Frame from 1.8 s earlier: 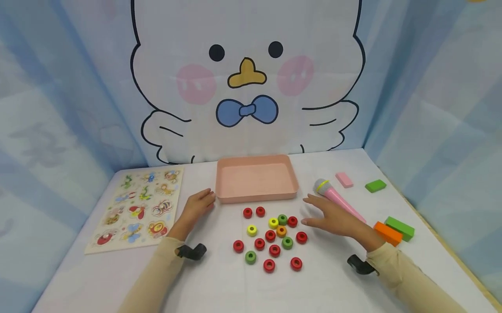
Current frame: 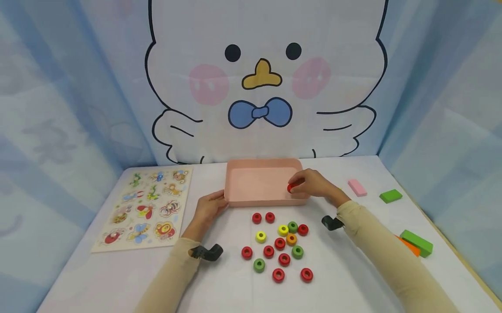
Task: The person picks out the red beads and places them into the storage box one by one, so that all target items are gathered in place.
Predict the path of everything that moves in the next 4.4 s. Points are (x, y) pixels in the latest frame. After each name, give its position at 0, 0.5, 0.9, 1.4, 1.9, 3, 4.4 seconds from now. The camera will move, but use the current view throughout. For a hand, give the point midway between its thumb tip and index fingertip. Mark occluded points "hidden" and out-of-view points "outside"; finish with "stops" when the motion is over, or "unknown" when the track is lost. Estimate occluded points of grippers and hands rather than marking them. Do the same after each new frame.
red bead: (303, 230) (303, 230) (303, 230) (303, 230) (304, 229) (281, 175) (280, 177)
right hand: (291, 187) (286, 191) (290, 186) (304, 216) (303, 227) (280, 175) (276, 208)

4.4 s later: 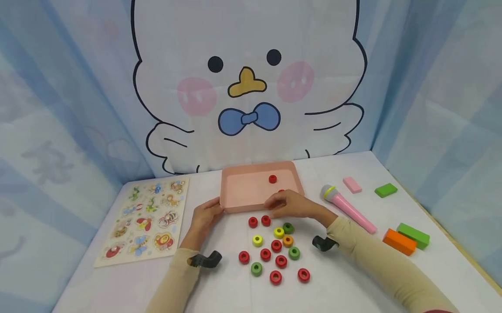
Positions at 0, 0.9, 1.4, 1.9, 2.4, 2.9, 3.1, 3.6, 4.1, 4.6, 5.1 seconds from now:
red bead: (266, 221) (264, 221) (265, 191) (263, 194) stops
red bead: (253, 222) (253, 222) (253, 222) (253, 222) (253, 222) (252, 223) (252, 222) (256, 184) stops
right hand: (269, 210) (264, 219) (266, 191) (263, 192) (256, 212) (252, 224) (252, 220) (255, 184) (256, 182) (258, 178) (265, 209)

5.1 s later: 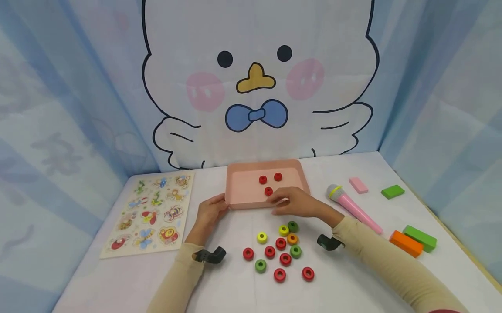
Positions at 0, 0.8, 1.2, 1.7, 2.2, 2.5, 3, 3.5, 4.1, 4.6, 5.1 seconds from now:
red bead: (281, 244) (281, 244) (271, 208) (251, 176) stops
red bead: (308, 274) (308, 274) (308, 274) (308, 274) (308, 274) (308, 274) (308, 274) (308, 274) (308, 274) (308, 227) (291, 176)
right hand: (271, 207) (277, 246) (271, 210) (250, 177) (246, 179) (246, 177) (260, 182) (296, 230) (308, 274) (305, 227) (291, 175)

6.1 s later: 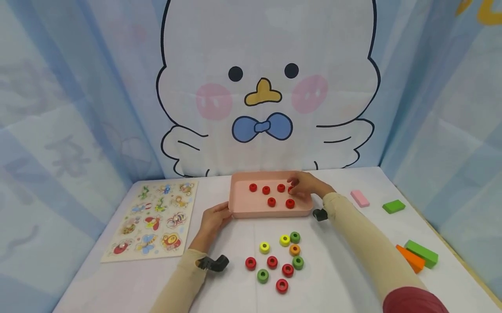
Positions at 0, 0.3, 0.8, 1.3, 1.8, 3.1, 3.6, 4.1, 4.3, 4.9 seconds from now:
red bead: (288, 270) (288, 270) (288, 270) (287, 270) (283, 254) (256, 200) stops
right hand: (290, 187) (293, 187) (284, 252) (286, 273) (282, 255) (255, 200) (264, 206) (275, 257) stops

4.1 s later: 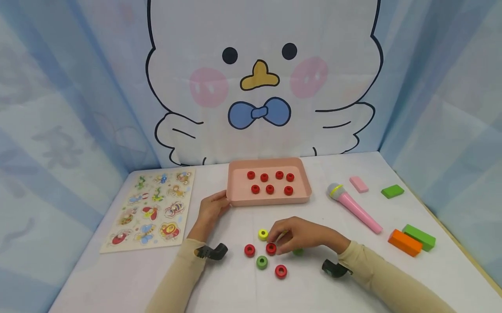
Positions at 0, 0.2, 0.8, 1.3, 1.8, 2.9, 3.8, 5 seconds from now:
red bead: (271, 249) (271, 249) (271, 249) (254, 194) (243, 189) stops
red bead: (249, 250) (249, 250) (249, 250) (249, 250) (249, 250) (249, 250) (250, 250) (243, 179)
right hand: (273, 246) (272, 249) (271, 246) (256, 192) (243, 187) (244, 190) (250, 251) (243, 179)

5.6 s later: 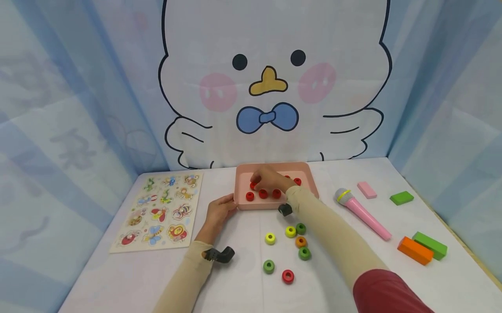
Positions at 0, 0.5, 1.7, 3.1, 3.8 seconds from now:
red bead: (288, 276) (288, 276) (288, 277) (250, 176) (246, 179)
right hand: (253, 185) (256, 183) (288, 278) (250, 175) (245, 177)

